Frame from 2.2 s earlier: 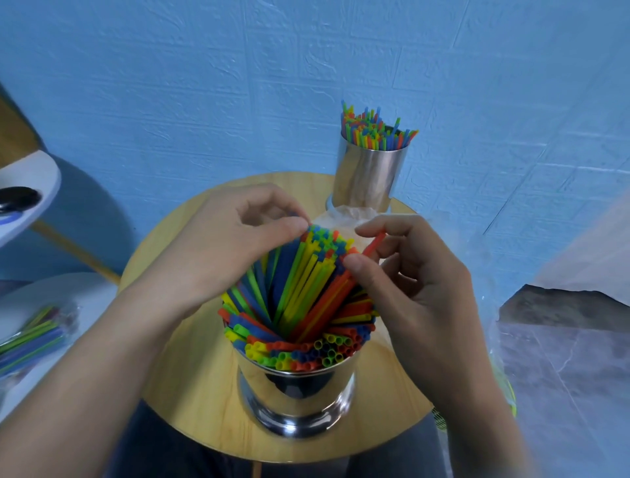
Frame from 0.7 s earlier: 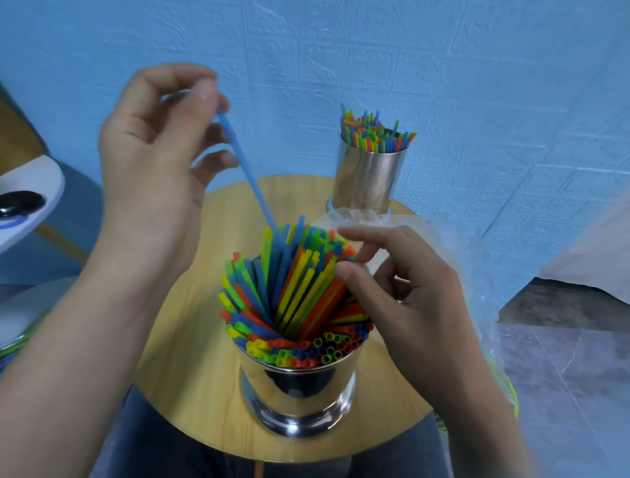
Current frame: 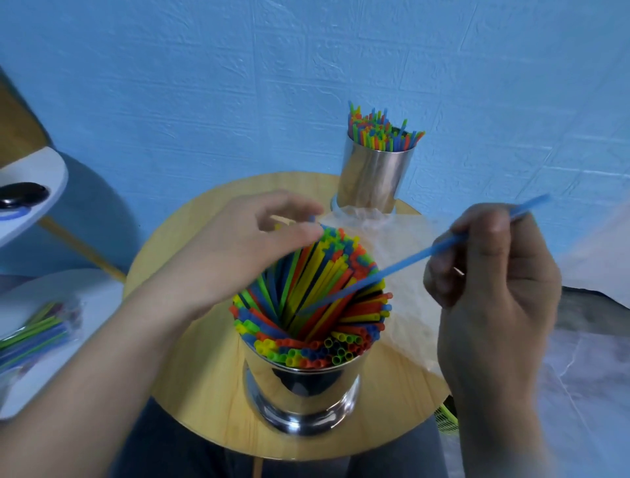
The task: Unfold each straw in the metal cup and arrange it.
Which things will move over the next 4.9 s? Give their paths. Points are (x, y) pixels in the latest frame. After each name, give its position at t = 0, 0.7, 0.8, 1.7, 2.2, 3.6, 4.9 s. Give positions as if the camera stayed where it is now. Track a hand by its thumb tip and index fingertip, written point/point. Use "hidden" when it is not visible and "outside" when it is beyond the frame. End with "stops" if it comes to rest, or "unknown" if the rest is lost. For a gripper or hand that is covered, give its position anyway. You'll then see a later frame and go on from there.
blue straw: (423, 254) (351, 281) (344, 289) (344, 289) hidden hidden hidden
green straw: hidden hidden hidden (314, 189) (440, 248) (341, 327) (341, 327)
left hand: (322, 225)/(328, 216) (320, 225)/(320, 221) (322, 221)/(318, 220) (216, 128)/(221, 132) (310, 248)/(317, 237) (310, 273)/(322, 244) (348, 275)/(330, 234)
right hand: (494, 202)/(455, 242) (360, 251)/(367, 240) (368, 244)/(348, 260) (350, 255)/(358, 220) (487, 204)/(454, 241) (342, 270)/(334, 257) (348, 274)/(355, 247)

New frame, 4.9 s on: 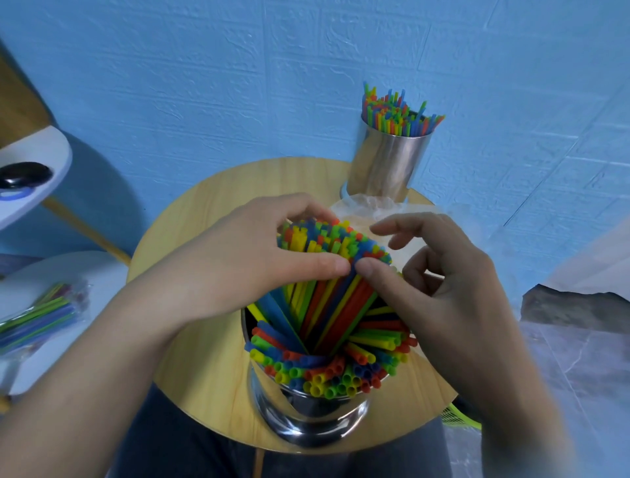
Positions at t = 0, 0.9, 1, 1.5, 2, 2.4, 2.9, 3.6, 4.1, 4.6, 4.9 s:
yellow straw: hidden hidden hidden hidden hidden hidden hidden hidden (343, 277) (367, 252) (368, 257)
left hand: (363, 269)/(343, 224) (329, 260)/(340, 215) (326, 256)/(331, 216) (328, 262)/(341, 228) (318, 264)/(325, 228) (347, 272)/(341, 216) (351, 273)/(340, 198) (342, 264)/(353, 246) (350, 260)/(355, 252) (371, 253)/(366, 235) (375, 281)/(359, 239)
right hand: (363, 267)/(371, 238) (348, 263)/(347, 236) (349, 263)/(344, 235) (349, 262)/(348, 232) (364, 258)/(362, 231) (370, 252)/(361, 232) (377, 263)/(364, 251) (364, 263)/(356, 249) (368, 261)/(357, 251) (383, 248)/(379, 234) (388, 244)/(402, 236)

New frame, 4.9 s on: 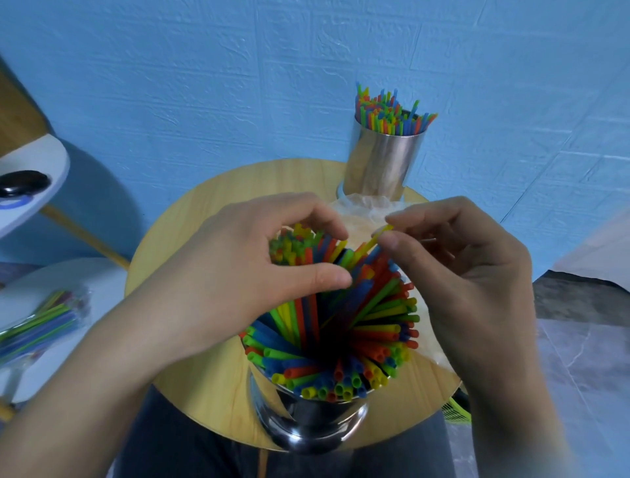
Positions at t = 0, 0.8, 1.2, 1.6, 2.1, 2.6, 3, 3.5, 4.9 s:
green straw: hidden hidden hidden hidden hidden (355, 237) (307, 199) (404, 215) hidden
left hand: (366, 278)/(351, 237) (370, 276)/(346, 236) (357, 264)/(351, 226) (365, 265)/(360, 245) (357, 248)/(350, 242) (363, 241)/(361, 233) (291, 118)/(306, 98) (275, 156)/(272, 158) (369, 256)/(350, 226)
right hand: (380, 241)/(392, 233) (373, 250)/(375, 236) (375, 252)/(375, 234) (370, 254)/(376, 234) (374, 258)/(383, 236) (375, 252)/(378, 241) (374, 248)/(368, 244) (411, 237)/(404, 226) (357, 276)/(350, 237)

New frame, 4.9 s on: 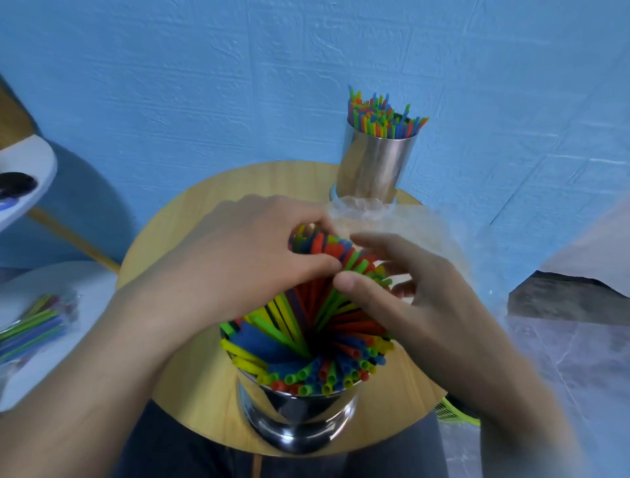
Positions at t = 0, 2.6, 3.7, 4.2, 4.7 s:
metal cup of colorful straws: (300, 380) (300, 380) (239, 236) (258, 116) (277, 142)
left hand: (363, 260)/(344, 230) (317, 291)/(308, 227) (254, 277)/(208, 174) (259, 155)/(230, 122) (273, 183)/(249, 139)
right hand: (351, 280)/(344, 241) (308, 277)/(315, 219) (254, 272)/(282, 203) (262, 170)/(292, 129) (280, 179)/(303, 149)

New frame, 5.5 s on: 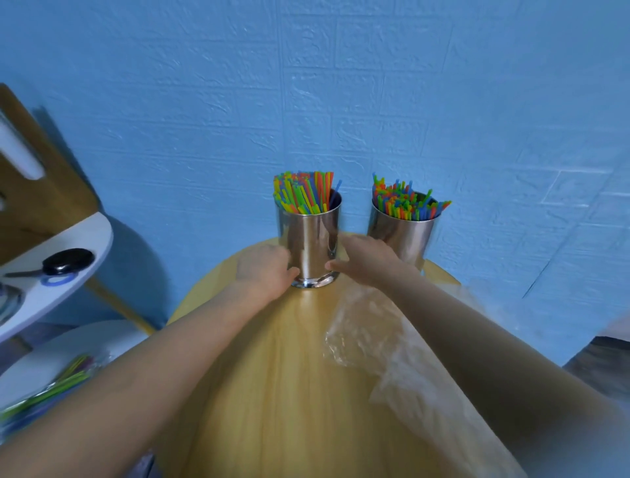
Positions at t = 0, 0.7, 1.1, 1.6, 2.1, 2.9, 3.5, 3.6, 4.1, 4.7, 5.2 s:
metal cup of colorful straws: (402, 235) (404, 237) (402, 237) (407, 218) (392, 253) (329, 396) (341, 425) (338, 419) (344, 471) stops
left hand: (296, 264)/(282, 259) (378, 271)/(363, 251) (397, 259)/(363, 229) (414, 231)/(381, 203) (406, 280)/(349, 211) (342, 442)/(286, 327) (342, 477)/(284, 357) (339, 470)/(285, 355) (333, 408)/(331, 310) (330, 356)/(306, 284) (332, 402)/(311, 305)
right hand: (328, 264)/(344, 252) (410, 278)/(418, 257) (422, 266)/(438, 256) (415, 238)/(427, 217) (402, 285)/(429, 233) (335, 426)/(372, 338) (347, 475)/(394, 370) (346, 470)/(391, 364) (334, 420)/(332, 318) (368, 357)/(391, 292) (389, 373)/(382, 327)

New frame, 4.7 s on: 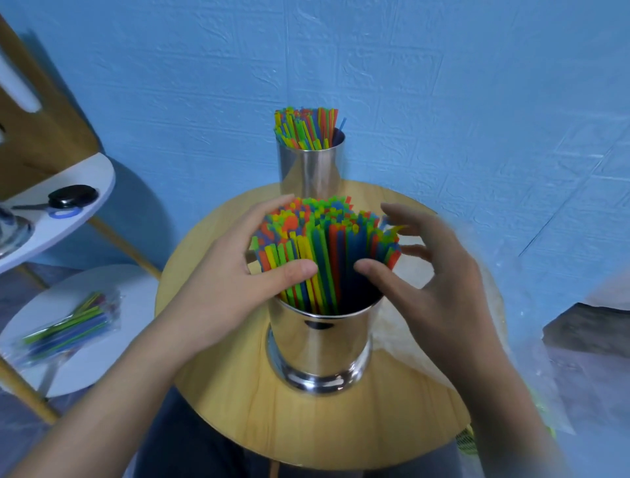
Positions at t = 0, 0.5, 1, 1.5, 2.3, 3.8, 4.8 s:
green straw: hidden hidden hidden hidden (355, 232) (375, 248) hidden
left hand: (320, 261)/(301, 199) (318, 290)/(304, 213) (321, 255)/(337, 237) (335, 247)/(349, 240) (356, 238)/(362, 227) (323, 238)/(337, 235) (344, 242)/(348, 235)
right hand: (357, 264)/(384, 206) (375, 272)/(373, 240) (365, 237)/(343, 235) (357, 247)/(343, 246) (359, 228)/(359, 229) (373, 232)/(378, 200) (353, 240)/(354, 245)

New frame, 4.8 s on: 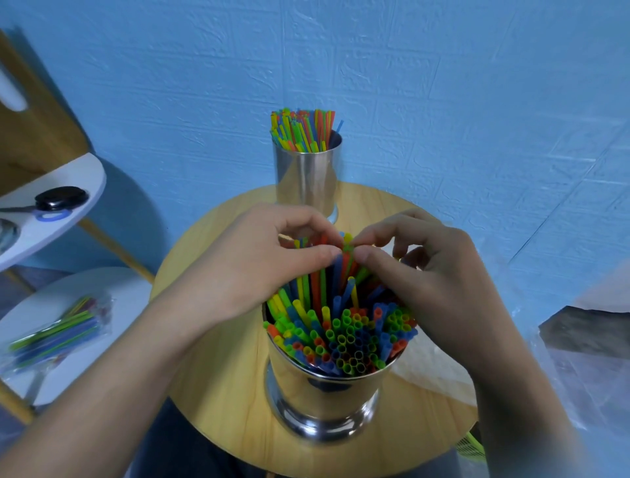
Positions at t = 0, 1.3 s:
pair of red and green straws: (348, 258) (443, 201)
left hand: (345, 250)/(349, 242) (326, 204)/(329, 209)
right hand: (354, 248)/(356, 253) (477, 190)/(441, 196)

